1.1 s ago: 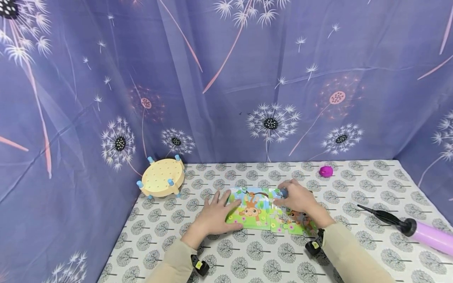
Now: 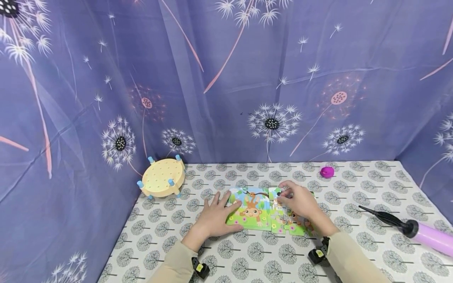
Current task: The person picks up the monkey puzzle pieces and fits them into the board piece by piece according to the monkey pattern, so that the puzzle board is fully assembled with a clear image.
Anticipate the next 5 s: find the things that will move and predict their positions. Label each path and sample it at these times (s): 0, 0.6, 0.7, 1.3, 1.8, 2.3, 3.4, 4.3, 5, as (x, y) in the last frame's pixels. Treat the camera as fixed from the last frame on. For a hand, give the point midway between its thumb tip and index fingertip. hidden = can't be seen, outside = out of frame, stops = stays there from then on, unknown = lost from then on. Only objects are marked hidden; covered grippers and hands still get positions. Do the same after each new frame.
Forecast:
puzzle corner piece with sky and leaves: (275, 193) (264, 192) (258, 191) (239, 192) stops
right hand: (280, 193) (269, 190) (264, 190) (245, 191) (243, 193) (253, 190) (297, 196) (297, 195) (296, 192)

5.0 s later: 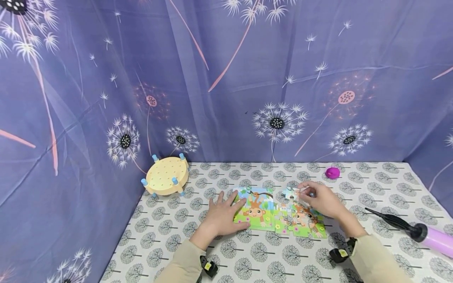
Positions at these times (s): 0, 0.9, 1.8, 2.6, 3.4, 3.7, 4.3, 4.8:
puzzle piece with monkey tail on branch: (290, 194) (256, 194) stops
puzzle corner piece with curved branch: (313, 196) (313, 196) (313, 196) hidden (314, 196) (315, 195) (317, 194) (305, 192)
right hand: (300, 193) (266, 194) (260, 195) (304, 191) (315, 196) (317, 196) (323, 195) (311, 191)

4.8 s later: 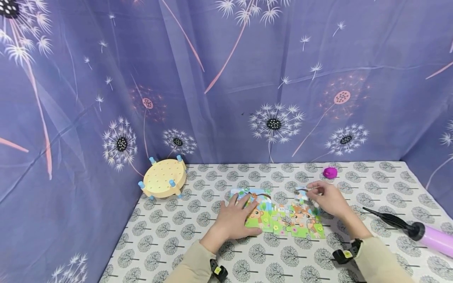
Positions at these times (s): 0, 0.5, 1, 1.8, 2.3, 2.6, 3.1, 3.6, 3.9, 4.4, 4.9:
puzzle corner piece with curved branch: (302, 193) (272, 193) (265, 195) stops
puzzle edge piece with small house: (280, 210) (280, 210) hidden hidden (278, 210) (278, 210) (280, 210) (280, 210) (278, 209) (276, 208) (245, 206)
right hand: (308, 191) (280, 192) (270, 194) (274, 195) (282, 211) (283, 215) (285, 214) (284, 213) (284, 208) (281, 203) (254, 204)

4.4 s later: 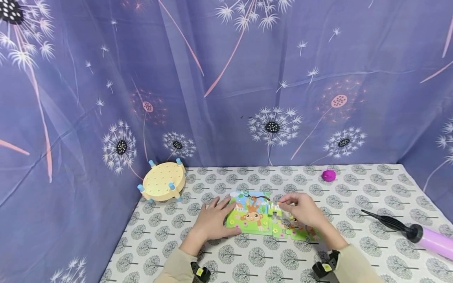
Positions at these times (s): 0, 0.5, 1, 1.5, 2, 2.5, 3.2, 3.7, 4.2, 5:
puzzle edge piece with small house: (275, 210) (244, 208) (239, 209) stops
puzzle center piece with monkey face: hidden (296, 213) (296, 213) (296, 213) (296, 213) (296, 213) (297, 213) (296, 212) (295, 213) (265, 209)
right hand: (280, 205) (253, 207) (246, 208) (247, 206) (271, 199) (296, 208) (299, 217) (299, 218) (299, 211) (271, 205)

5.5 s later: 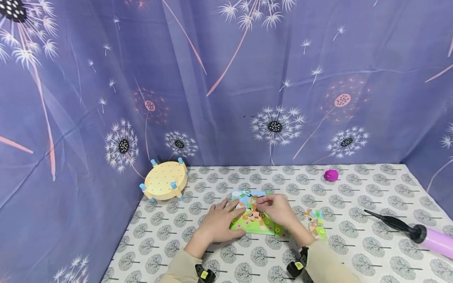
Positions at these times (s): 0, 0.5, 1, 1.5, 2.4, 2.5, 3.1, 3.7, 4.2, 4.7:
puzzle edge piece with monkey ear and tree: (315, 215) (315, 215) (315, 215) (315, 215) (315, 215) (315, 215) (315, 215) (314, 212) (302, 210) (277, 211)
right hand: (259, 206) (257, 207) (259, 206) (279, 202) (318, 215) (319, 216) (321, 217) (322, 213) (309, 207) (284, 208)

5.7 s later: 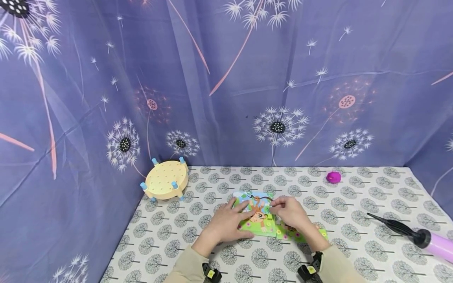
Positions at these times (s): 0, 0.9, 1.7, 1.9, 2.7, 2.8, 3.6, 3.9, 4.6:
green puzzle corner piece with flowers: (283, 231) (283, 231) (283, 231) (283, 231) (284, 232) (284, 232) (273, 225) (255, 221) (239, 221)
left hand: (259, 222) (259, 222) (259, 223) (257, 222) (246, 219) (245, 219) unknown
right hand: (272, 209) (280, 212) (287, 234) (288, 235) (290, 235) (290, 234) (281, 220) (262, 217) (246, 219)

